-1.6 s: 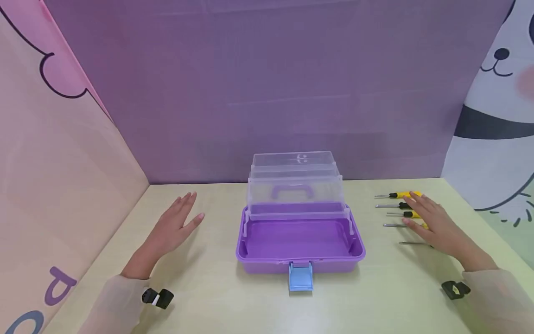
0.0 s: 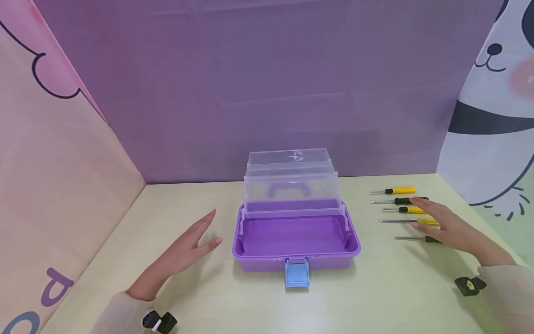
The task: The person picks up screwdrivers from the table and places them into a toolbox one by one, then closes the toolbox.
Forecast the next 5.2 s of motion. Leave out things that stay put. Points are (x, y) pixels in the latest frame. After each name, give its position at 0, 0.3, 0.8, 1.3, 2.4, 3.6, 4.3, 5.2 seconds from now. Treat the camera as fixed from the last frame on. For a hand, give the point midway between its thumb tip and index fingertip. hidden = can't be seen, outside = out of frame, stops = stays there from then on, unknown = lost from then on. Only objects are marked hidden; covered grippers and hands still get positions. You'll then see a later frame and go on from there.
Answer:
left hand: (212, 221) (215, 226) (220, 229) (222, 232) unknown
right hand: (400, 211) (402, 213) (405, 217) (406, 220) (420, 228) (423, 226) (427, 230) (430, 238)

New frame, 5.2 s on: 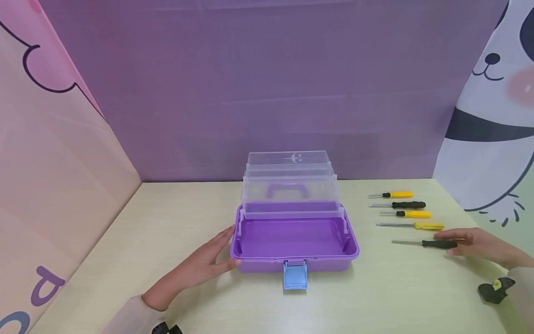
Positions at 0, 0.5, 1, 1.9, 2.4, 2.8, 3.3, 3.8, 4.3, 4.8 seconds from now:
slim black-handled screwdriver: (425, 243) (425, 243) (425, 243) (425, 242) (424, 243) (424, 243) (424, 241) (425, 239) (425, 234) (422, 229)
right hand: (426, 242) (427, 245) (427, 244) (427, 243) (426, 244) (426, 243) (426, 242) (429, 238) (431, 235) (427, 229)

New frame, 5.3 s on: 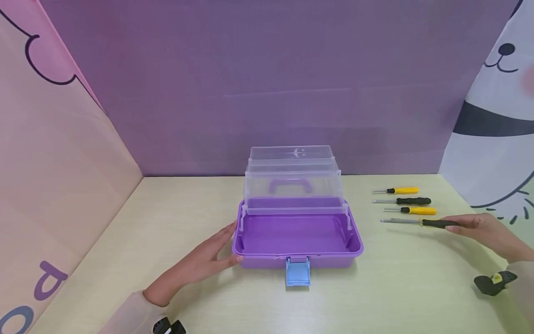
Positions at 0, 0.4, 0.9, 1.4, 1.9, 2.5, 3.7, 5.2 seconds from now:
slim black-handled screwdriver: (425, 223) (417, 219) (409, 214) (400, 207) (386, 205) (374, 203) (351, 197) (333, 197)
right hand: (430, 223) (423, 219) (415, 215) (406, 208) (394, 206) (381, 204) (358, 197) (341, 196)

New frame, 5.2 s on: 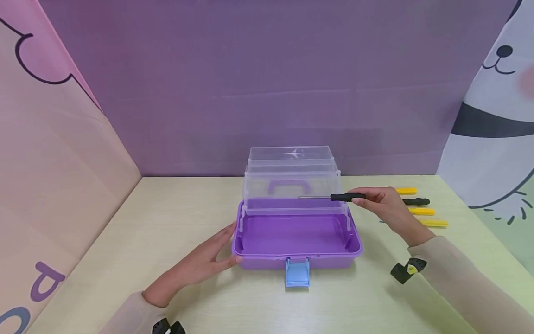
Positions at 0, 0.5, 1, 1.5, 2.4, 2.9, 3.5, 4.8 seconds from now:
slim black-handled screwdriver: (333, 198) (328, 198) (321, 198) (316, 198) (309, 199) (307, 198) (305, 199) (302, 204)
right hand: (341, 196) (335, 196) (328, 196) (323, 197) (315, 198) (314, 197) (312, 197) (310, 202)

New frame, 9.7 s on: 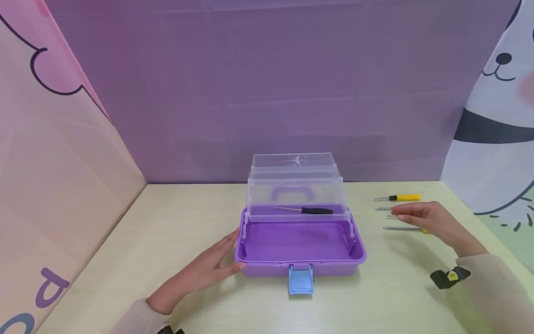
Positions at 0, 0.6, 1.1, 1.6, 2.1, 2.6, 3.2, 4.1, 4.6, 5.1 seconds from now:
right hand: (384, 214) (391, 215) (396, 215) (404, 216) (413, 218) (420, 220) (430, 221) (428, 227) (428, 230) (429, 232)

